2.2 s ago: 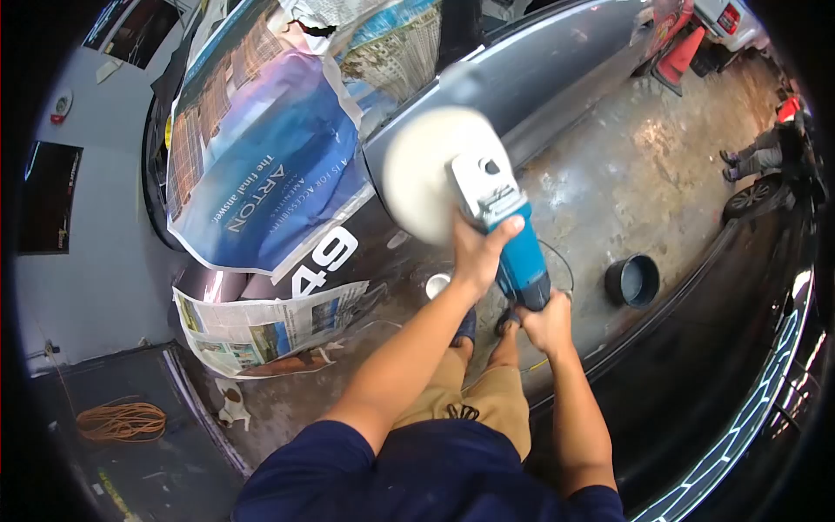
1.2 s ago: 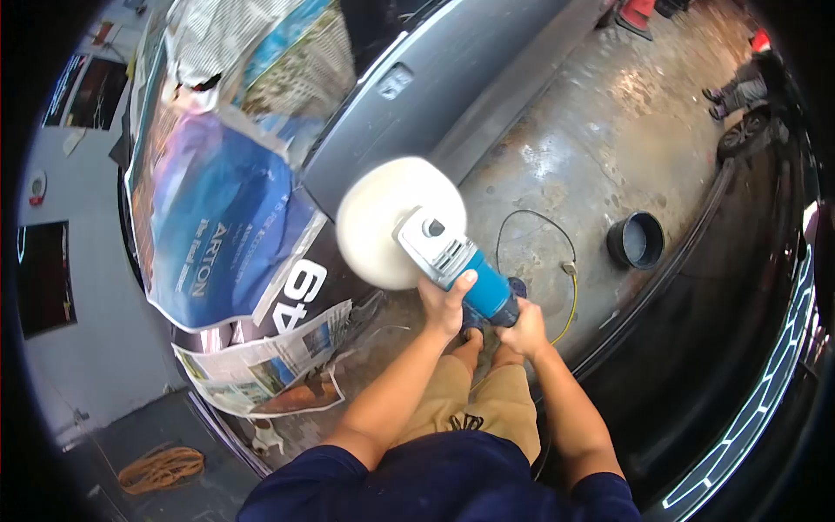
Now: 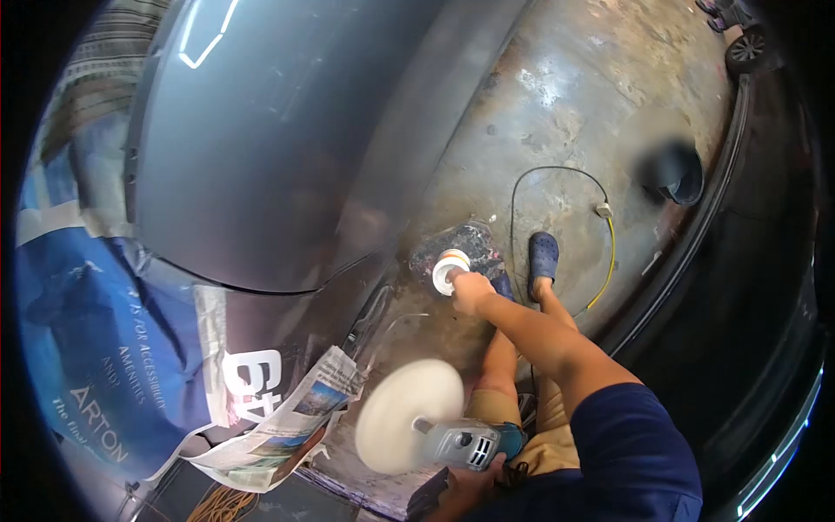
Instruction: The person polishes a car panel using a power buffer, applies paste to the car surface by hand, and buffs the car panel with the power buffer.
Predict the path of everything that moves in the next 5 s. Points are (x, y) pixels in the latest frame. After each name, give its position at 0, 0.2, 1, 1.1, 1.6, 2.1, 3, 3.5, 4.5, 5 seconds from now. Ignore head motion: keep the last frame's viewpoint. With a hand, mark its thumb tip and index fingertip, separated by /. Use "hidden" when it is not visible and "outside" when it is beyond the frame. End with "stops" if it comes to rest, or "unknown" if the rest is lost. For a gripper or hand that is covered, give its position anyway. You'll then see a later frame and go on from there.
teal power buffer with white wool pad: (444, 433) (445, 433) (433, 421) (436, 420) (434, 425) (440, 413) (470, 392) (503, 390) (420, 408) (419, 403)
left hand: (500, 455)/(463, 437) (506, 455)/(471, 437) (483, 446)/(462, 433) (488, 443)/(461, 430) (494, 447)/(448, 437) (496, 434)/(460, 418) (531, 412)/(486, 401) (558, 418)/(517, 400) (464, 439)/(434, 418) (463, 434)/(430, 412)
right hand: (462, 298)/(456, 283) (420, 269)/(408, 229) (410, 151)/(444, 73) (429, 173)/(442, 91) (457, 303)/(453, 291) (484, 56)/(479, 23) (491, 17)/outside (520, 170)/(503, 139) (431, 156)/(433, 122) (457, 77)/(476, 66)

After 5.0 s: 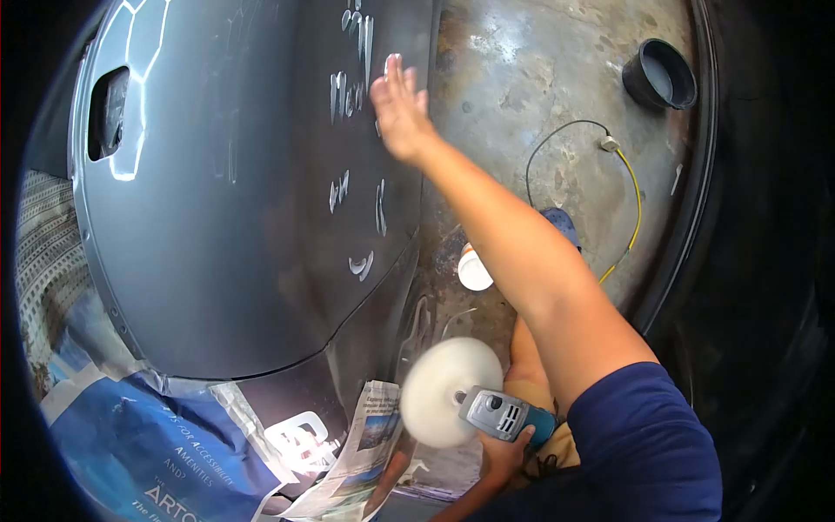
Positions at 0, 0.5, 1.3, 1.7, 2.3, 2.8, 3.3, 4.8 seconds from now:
teal power buffer with white wool pad: (479, 406) (507, 381) (537, 366) (530, 357) (442, 328) (415, 333) (438, 311) (438, 336)
left hand: (529, 425)/(492, 411) (553, 424)/(529, 394) (585, 410)/(564, 381) (577, 402)/(553, 370) (516, 330)/(449, 332) (490, 344)/(430, 339) (502, 328)/(459, 319) (500, 341)/(466, 333)
right hand: (378, 81)/(400, 59) (509, 341)/(501, 323) (555, 321)/(537, 308) (554, 289)/(536, 294) (516, 386)/(501, 341) (480, 395)/(460, 352) (490, 388)/(472, 360) (504, 394)/(487, 363)

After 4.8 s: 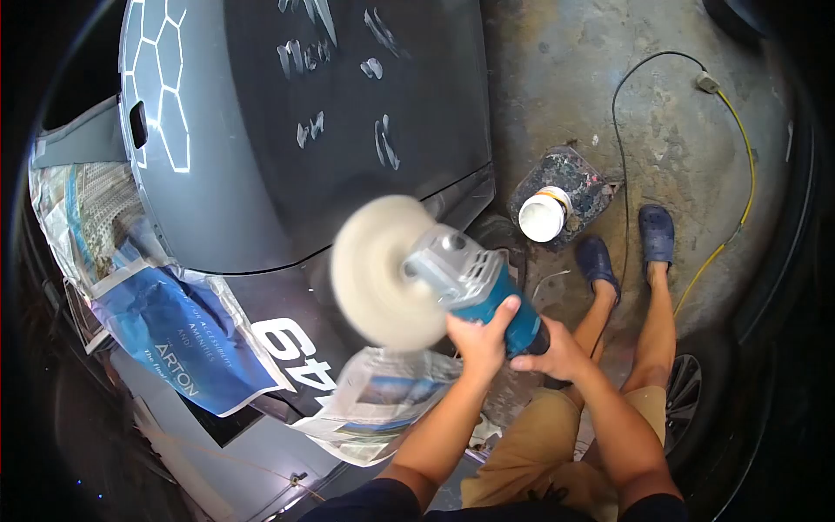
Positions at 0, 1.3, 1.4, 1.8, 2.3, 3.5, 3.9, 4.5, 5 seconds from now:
teal power buffer with white wool pad: (446, 278) (411, 228) (422, 225) (459, 208) (416, 248) (366, 106) (389, 175) (401, 213) (398, 292)
left hand: (513, 297)/(482, 281) (481, 257)/(442, 231) (491, 251)/(437, 231) (521, 229)/(456, 210) (490, 267)/(417, 252) (444, 90)/(383, 96) (461, 179)/(404, 165) (475, 220)/(411, 206) (476, 308)/(411, 294)
right hand: (513, 367)/(515, 326) (491, 340)/(509, 288) (496, 337)/(513, 287) (503, 314)/(506, 303) (488, 355)/(503, 303) (479, 216)/(500, 153) (491, 279)/(509, 214) (498, 314)/(514, 248) (479, 386)/(487, 328)

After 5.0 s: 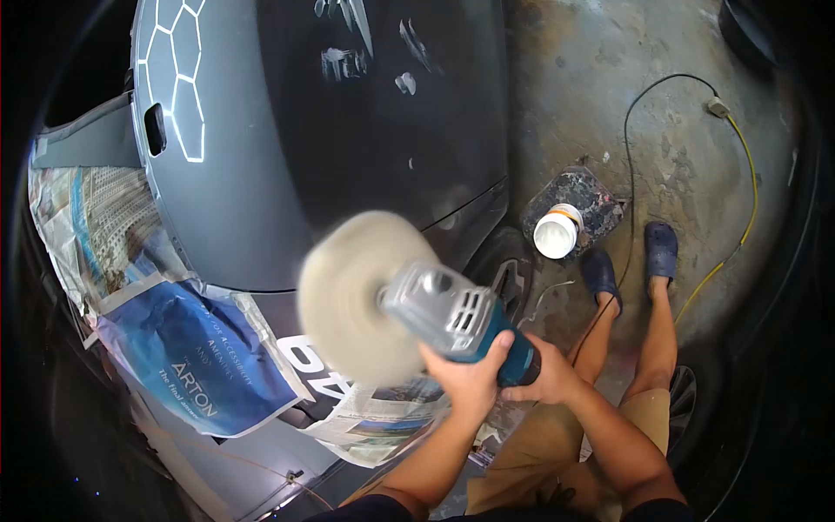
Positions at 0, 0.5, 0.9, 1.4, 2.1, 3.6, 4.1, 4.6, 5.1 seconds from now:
teal power buffer with white wool pad: (428, 311) (460, 290) (480, 269) (491, 253) (510, 190) (520, 199) (480, 221) (526, 238) (523, 198)
left hand: (508, 331)/(443, 314) (532, 309)/(476, 295) (539, 286)/(486, 269) (548, 264)/(505, 252) (561, 195)/(527, 186) (561, 203)/(533, 196) (535, 246)/(503, 225) (562, 242)/(546, 234) (568, 210)/(549, 203)
right hand: (502, 398)/(508, 344) (521, 384)/(526, 345) (526, 365)/(530, 333) (533, 351)/(543, 323) (538, 283)/(548, 278) (544, 285)/(553, 280) (522, 331)/(533, 302) (542, 307)/(543, 314) (543, 274)/(542, 285)

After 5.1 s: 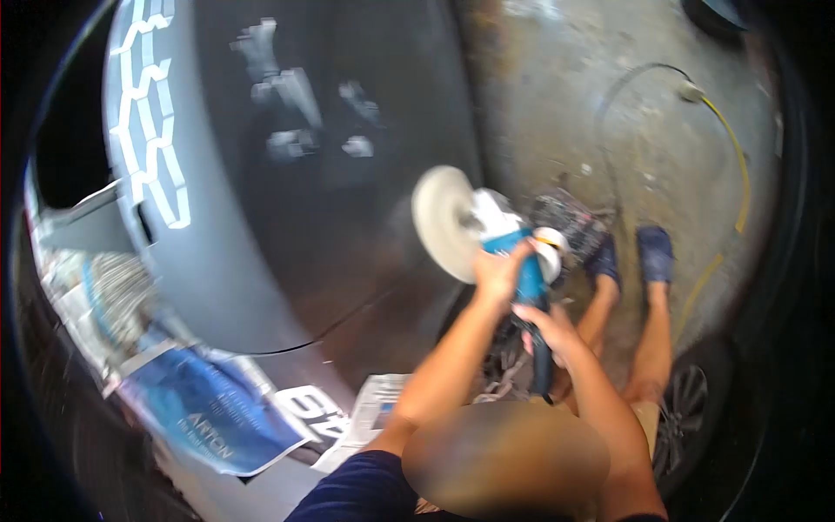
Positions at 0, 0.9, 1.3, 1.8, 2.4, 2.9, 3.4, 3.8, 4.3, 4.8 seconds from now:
teal power buffer with white wool pad: (489, 238) (335, 99) (351, 20) (427, 153) outside (403, 220) (430, 24) outside (418, 121) (422, 165)
left hand: (535, 243)/(518, 237) (394, 120)/(361, 106) (401, 12)/(379, 20) (481, 167)/(448, 158) outside (477, 204)/(414, 209) outside/(441, 18) outside (488, 100)/(427, 114) (490, 147)/(432, 152)
right hand: (517, 310)/(521, 319) (394, 221)/(418, 180) (400, 113)/(425, 108) (465, 263)/(480, 257) (416, 57)/(444, 62) (507, 314)/(525, 253) (520, 80)/(540, 61) (493, 46)/(512, 47) (514, 208)/(525, 170) (526, 239)/(536, 187)

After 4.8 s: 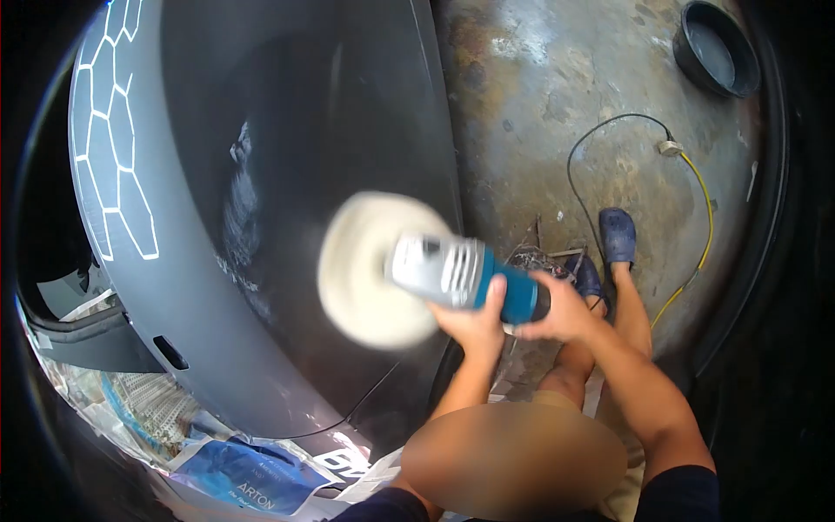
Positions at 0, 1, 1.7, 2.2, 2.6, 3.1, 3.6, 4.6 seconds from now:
teal power buffer with white wool pad: (431, 273) (426, 356) (336, 30) (389, 325) (419, 335) outside (294, 30) (421, 365)
left hand: (497, 278)/(441, 266) (485, 366)/(447, 344) (401, 5)/(335, 33) (475, 340)/(412, 303) (484, 344)/(436, 301) outside outside/(295, 12) (476, 371)/(433, 340)
right hand: (517, 336)/(525, 279) (504, 397)/(512, 342) (436, 138)/(460, 102) (507, 362)/(506, 290) (534, 332)/(519, 268) (441, 50)/(443, 9) (439, 96)/(436, 44) (527, 374)/(517, 310)

